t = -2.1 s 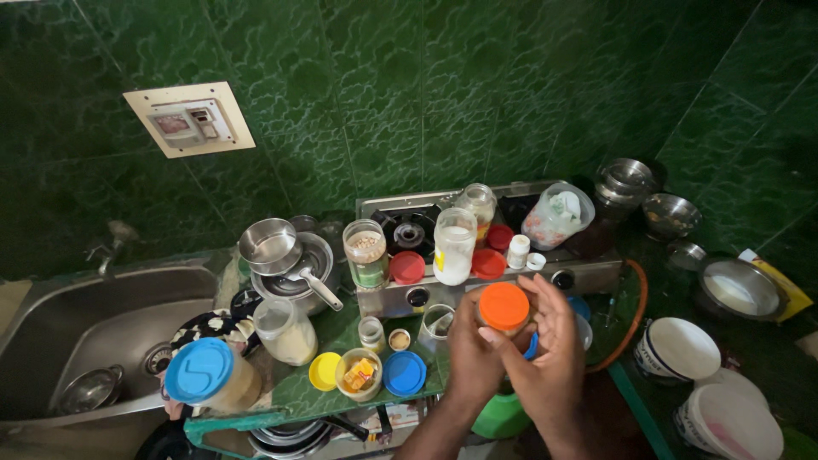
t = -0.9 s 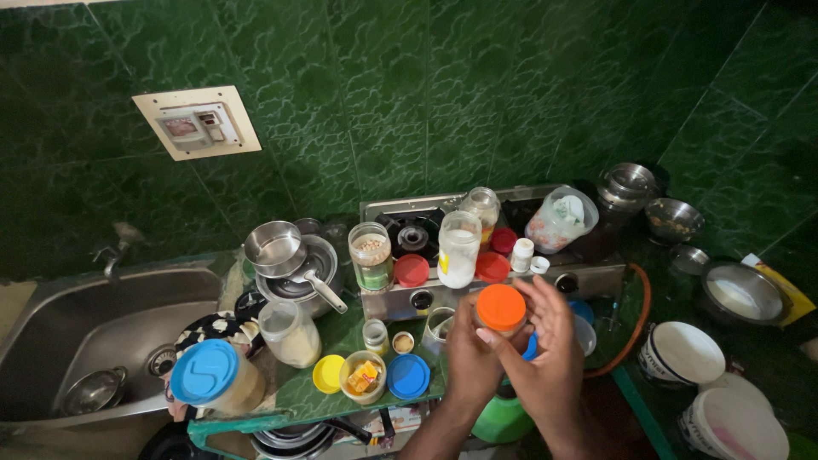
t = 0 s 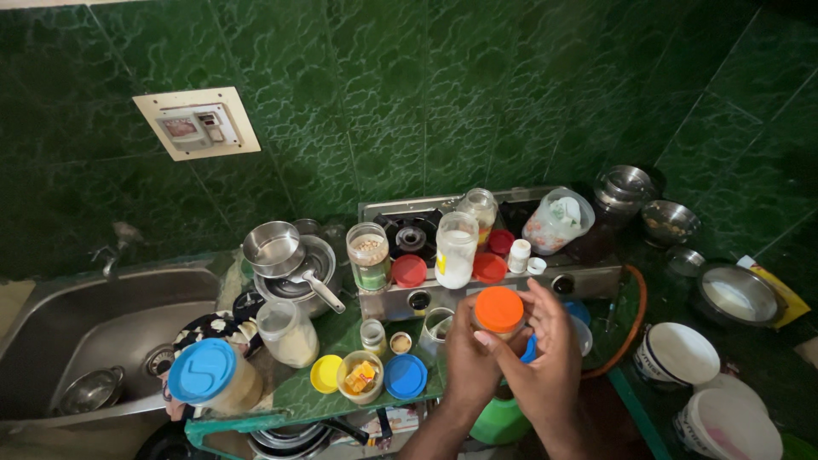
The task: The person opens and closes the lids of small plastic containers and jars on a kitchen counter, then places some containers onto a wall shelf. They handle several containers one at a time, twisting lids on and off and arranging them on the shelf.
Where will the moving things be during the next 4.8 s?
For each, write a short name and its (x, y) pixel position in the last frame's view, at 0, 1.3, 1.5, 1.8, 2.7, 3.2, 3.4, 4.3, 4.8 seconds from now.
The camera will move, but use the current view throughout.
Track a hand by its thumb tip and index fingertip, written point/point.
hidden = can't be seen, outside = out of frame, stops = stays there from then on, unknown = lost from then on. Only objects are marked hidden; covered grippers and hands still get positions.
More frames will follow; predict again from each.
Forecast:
orange jar lid: (498, 309) (499, 301) (501, 304) (499, 301) (496, 300) (483, 308) (489, 311) (542, 340) (536, 335)
small clear jar with tan contents: (500, 336) (501, 328) (503, 331) (501, 328) (497, 327) (485, 335) (490, 338) (544, 367) (537, 362)
left hand: (526, 333)/(493, 301) (526, 325)/(493, 294) (528, 326)/(495, 294) (528, 323)/(496, 293) (525, 323)/(491, 291) (511, 331)/(481, 299) (517, 335)/(484, 302) (573, 361)/(535, 330) (565, 356)/(525, 323)
right hand: (481, 334)/(532, 281) (483, 327)/(519, 268) (484, 329)/(526, 265) (483, 326)/(525, 267) (478, 327)/(530, 273) (466, 334)/(521, 284) (472, 337)/(525, 287) (528, 372)/(586, 314) (524, 369)/(575, 308)

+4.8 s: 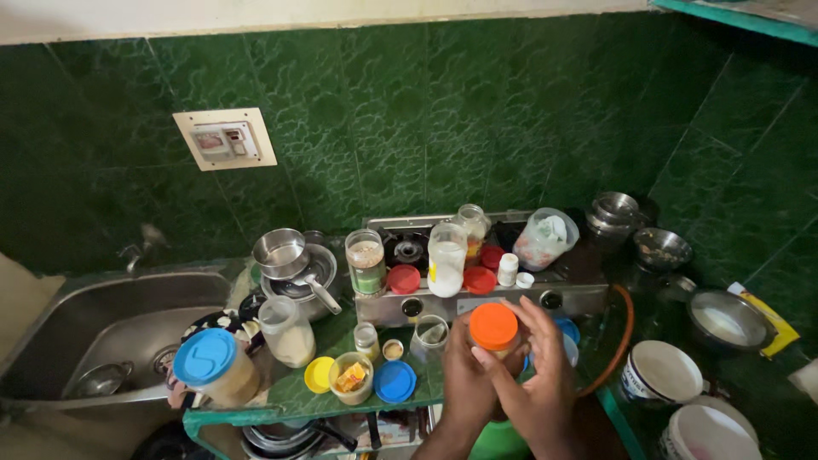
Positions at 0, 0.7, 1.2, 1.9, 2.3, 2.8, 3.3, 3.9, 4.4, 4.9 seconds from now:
orange jar lid: (493, 326) (478, 313) (443, 300) (441, 292) (448, 296) (464, 306) (476, 314) (472, 310) (483, 311) (479, 303)
small clear jar with tan contents: (496, 353) (480, 338) (446, 325) (444, 316) (452, 320) (467, 331) (479, 338) (469, 332) (477, 334) (474, 327)
left hand: (522, 347)/(487, 317) (501, 332)/(468, 305) (465, 316)/(439, 297) (463, 310)/(436, 287) (471, 315)/(441, 290) (488, 327)/(462, 301) (499, 335)/(468, 308) (501, 335)/(469, 306) (503, 332)/(474, 305) (502, 326)/(471, 302)
right hand: (479, 354)/(526, 300) (457, 333)/(501, 285) (425, 318)/(466, 272) (423, 306)/(465, 267) (425, 313)/(467, 270) (444, 323)/(485, 279) (452, 329)/(494, 282) (467, 324)/(497, 282) (489, 322)/(508, 287) (475, 319)/(503, 281)

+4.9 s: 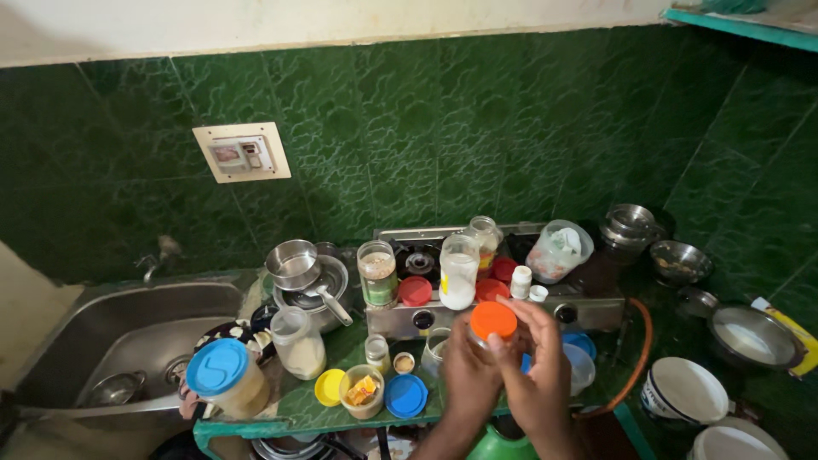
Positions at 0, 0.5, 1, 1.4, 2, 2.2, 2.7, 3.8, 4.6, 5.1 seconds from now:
right hand: (488, 338)/(516, 299) (479, 349)/(513, 300) (475, 349)/(511, 301) (478, 347)/(527, 300) (473, 343)/(517, 299) (488, 341)/(520, 300) (472, 351)/(514, 304) (477, 344)/(509, 305) (472, 345)/(512, 306) (474, 339)/(502, 312)

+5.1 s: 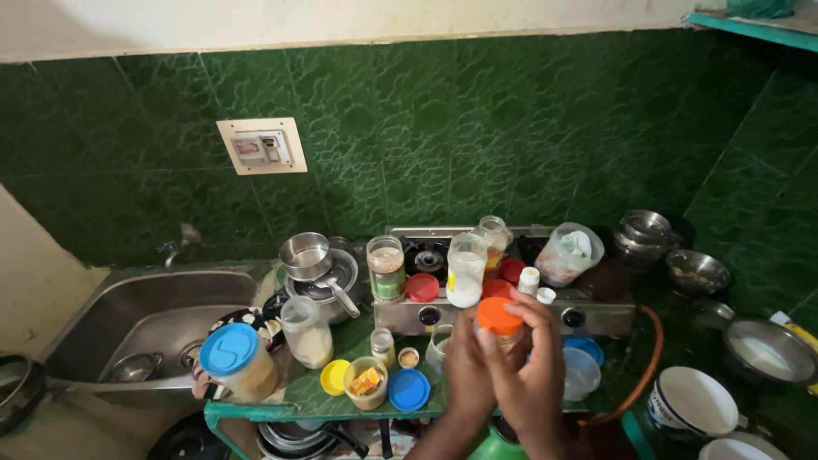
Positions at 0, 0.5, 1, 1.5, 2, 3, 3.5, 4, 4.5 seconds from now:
orange jar lid: (500, 316) (497, 311) (495, 314) (478, 322) (484, 329) (479, 337) (471, 333) (466, 336) (464, 342)
small clear jar with tan contents: (500, 341) (498, 337) (495, 340) (481, 348) (488, 355) (483, 362) (475, 359) (471, 362) (467, 365)
left hand: (520, 340)/(486, 310) (523, 337)/(488, 304) (515, 341)/(486, 310) (492, 339)/(471, 318) (495, 345)/(478, 323) (494, 352)/(472, 328) (485, 350)/(461, 327) (484, 359)/(461, 334) (488, 363)/(464, 337)
right hand: (482, 331)/(511, 306) (486, 329)/(518, 295) (486, 332)/(512, 301) (464, 338)/(490, 308) (460, 345)/(496, 312) (447, 348)/(505, 313) (445, 348)/(477, 312) (442, 357)/(453, 329) (434, 360)/(447, 327)

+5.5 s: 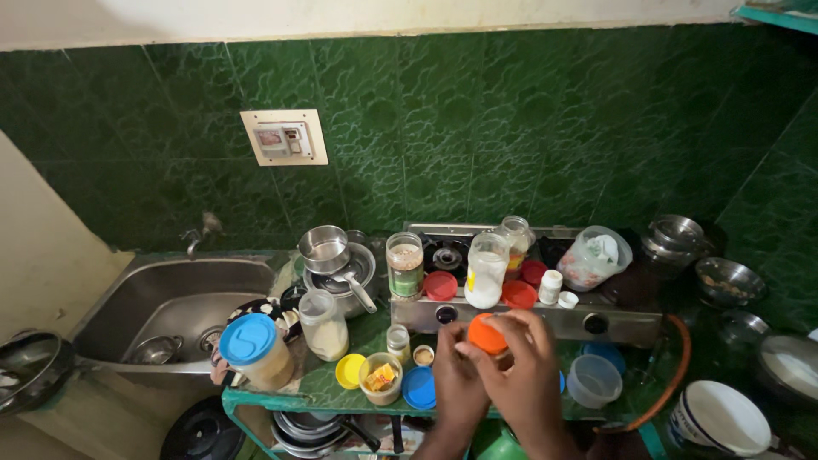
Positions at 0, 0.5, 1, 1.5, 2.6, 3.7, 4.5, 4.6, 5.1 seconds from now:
orange jar lid: (488, 335) (490, 330) (488, 327) (494, 329) (350, 370) (333, 402) (338, 407) (339, 408) (332, 401)
small clear jar with tan contents: (484, 356) (486, 353) (484, 351) (482, 353) (264, 391) (287, 415) (305, 397) (304, 397) (308, 388)
left hand: (506, 352)/(473, 325) (510, 350)/(476, 314) (513, 353)/(480, 312) (504, 361)/(474, 313) (287, 407)/(244, 380) (298, 419)/(278, 411) (301, 415)/(290, 407) (299, 415)/(288, 406) (295, 412)/(292, 397)
right hand: (466, 347)/(491, 318) (471, 343)/(489, 316) (475, 347)/(483, 316) (490, 344)/(494, 310) (371, 361)/(353, 359) (331, 399)/(335, 391) (333, 402)/(338, 397) stops

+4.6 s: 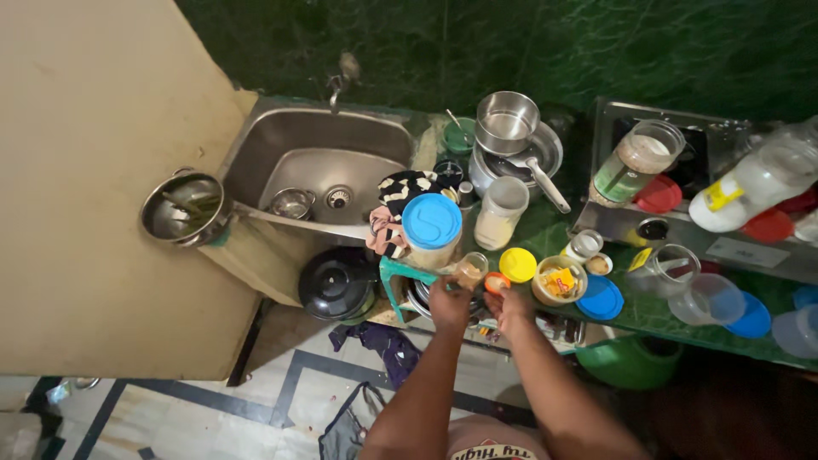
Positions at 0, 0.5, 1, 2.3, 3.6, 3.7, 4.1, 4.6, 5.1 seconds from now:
left hand: (467, 287)/(454, 277) (458, 282)/(452, 267) (465, 284)/(458, 266) (661, 289)/(669, 285) unknown
right hand: (500, 280)/(500, 276) (498, 277)/(497, 275) (495, 276)/(492, 275) (781, 319)/(712, 294) unknown

